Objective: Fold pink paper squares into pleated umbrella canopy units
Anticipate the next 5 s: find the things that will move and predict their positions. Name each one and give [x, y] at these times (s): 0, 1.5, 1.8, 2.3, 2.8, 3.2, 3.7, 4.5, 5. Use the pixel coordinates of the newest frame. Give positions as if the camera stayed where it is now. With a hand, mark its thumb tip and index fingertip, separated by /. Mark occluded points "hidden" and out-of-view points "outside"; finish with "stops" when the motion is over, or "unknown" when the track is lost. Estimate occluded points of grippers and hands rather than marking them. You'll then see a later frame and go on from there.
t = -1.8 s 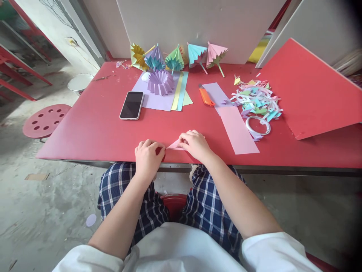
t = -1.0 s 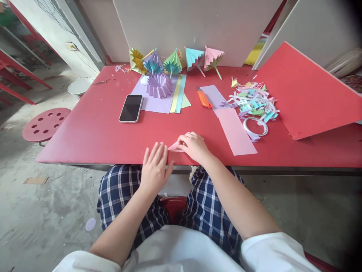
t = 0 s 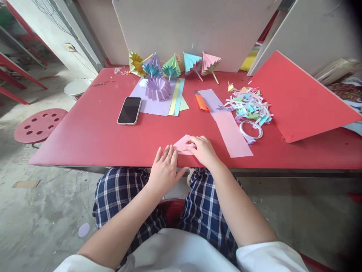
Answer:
left hand: [187, 167]/[178, 149] [195, 177]/[185, 148] [196, 176]/[188, 149] [197, 174]/[188, 148] [199, 172]/[192, 148] [196, 168]/[190, 148] [187, 168]/[184, 148] [170, 168]/[168, 154] unknown
right hand: [186, 146]/[185, 143] [194, 146]/[192, 139] [194, 146]/[195, 143] [193, 146]/[197, 148] [197, 146]/[191, 146] [202, 148]/[194, 146] [198, 156]/[190, 149] stops

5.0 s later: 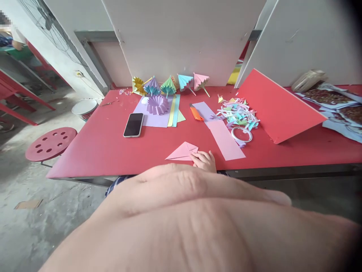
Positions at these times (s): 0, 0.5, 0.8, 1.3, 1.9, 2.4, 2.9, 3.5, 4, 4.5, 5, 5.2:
folded pink paper: [184, 152] [185, 150] [187, 152] [188, 163] [180, 122] [175, 129] [177, 131] [177, 132] [177, 131] [181, 130] [188, 127] [179, 131]
right hand: [195, 161]/[188, 156] [194, 161]/[188, 156] [196, 162]/[190, 157] [185, 171]/[181, 186] [184, 121]/[186, 129] [176, 134]/[180, 124] [182, 134]/[188, 117] [179, 135]/[188, 117] [178, 137]/[184, 119] [185, 130]/[192, 116] [193, 125]/[202, 114] [183, 131]/[191, 116]

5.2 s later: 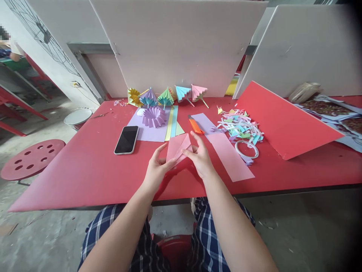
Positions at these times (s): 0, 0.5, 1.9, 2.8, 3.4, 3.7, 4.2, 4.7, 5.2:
left hand: [177, 158]/[167, 144] [177, 159]/[168, 144] [175, 160]/[163, 143] [177, 163]/[177, 154] [167, 158]/[171, 156] [168, 157]/[171, 152] [166, 156]/[168, 151] [167, 158]/[169, 154] [172, 161]/[172, 150]
right hand: [183, 150]/[191, 131] [185, 151]/[197, 130] [179, 155]/[186, 135] [179, 156]/[178, 150] [186, 148]/[187, 143] [178, 156]/[177, 148] [176, 159]/[178, 149] [178, 157]/[178, 150] [179, 156]/[180, 156]

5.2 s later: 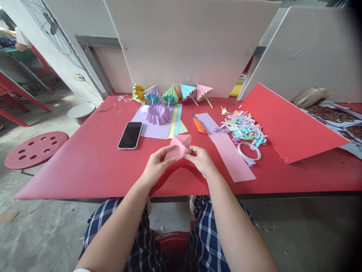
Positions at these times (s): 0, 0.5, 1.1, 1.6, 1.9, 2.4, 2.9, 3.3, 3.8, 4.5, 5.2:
left hand: [176, 158]/[176, 147] [180, 162]/[178, 147] [179, 159]/[177, 149] [176, 158]/[176, 150] [175, 158]/[176, 150] [175, 159]/[178, 152] [177, 160]/[172, 143] [179, 157]/[179, 156] [179, 157]/[176, 165] [178, 156]/[170, 144] [182, 160]/[174, 144]
right hand: [183, 154]/[183, 154] [186, 148]/[188, 155] [187, 147]/[187, 152] [189, 148]/[194, 135] [183, 154]/[182, 142] [184, 154]/[185, 152] [185, 152]/[188, 138] [186, 149]/[202, 131] [184, 149]/[195, 132] [190, 146]/[198, 131] [187, 147]/[201, 132]

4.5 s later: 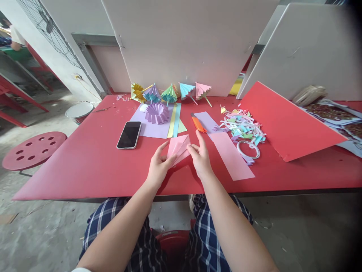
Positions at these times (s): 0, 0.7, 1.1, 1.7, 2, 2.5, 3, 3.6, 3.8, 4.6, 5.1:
folded pink paper: [179, 149] [185, 148] [190, 145] [192, 144] [193, 144] [191, 144] [190, 144] [185, 145] [180, 146] [181, 156] [182, 160]
left hand: [177, 155]/[169, 143] [181, 159]/[173, 143] [179, 157]/[173, 143] [176, 158]/[172, 142] [176, 158]/[171, 142] [178, 158]/[173, 143] [179, 159]/[175, 144] [180, 157]/[173, 142] [178, 155]/[169, 140] [172, 158]/[172, 149] [194, 186]/[182, 161]
right hand: [189, 145]/[197, 130] [186, 146]/[200, 130] [192, 143]/[208, 129] [196, 142]/[212, 129] [196, 142]/[212, 129] [195, 142]/[210, 129] [192, 143]/[208, 128] [191, 143]/[206, 130] [187, 145]/[202, 131] [189, 155]/[196, 137] [197, 157]/[192, 152]

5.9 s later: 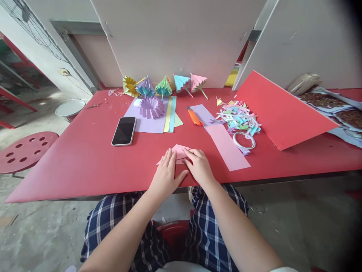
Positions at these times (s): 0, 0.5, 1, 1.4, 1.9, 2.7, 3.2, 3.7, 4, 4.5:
left hand: [186, 172]/[176, 152] [181, 169]/[176, 152] [182, 178]/[170, 158] [182, 179]/[170, 158] [188, 183]/[175, 160] [190, 187]/[180, 160] [190, 186]/[180, 160] [185, 186]/[176, 160] [170, 186]/[161, 164] [170, 157]/[171, 157]
right hand: [186, 158]/[182, 148] [184, 152]/[183, 155] [182, 152]/[183, 156] [182, 153]/[185, 156] [186, 155]/[189, 155] [186, 155]/[180, 153] [185, 156]/[181, 147] [187, 157]/[181, 150] [188, 157]/[181, 150] [187, 152]/[180, 146]

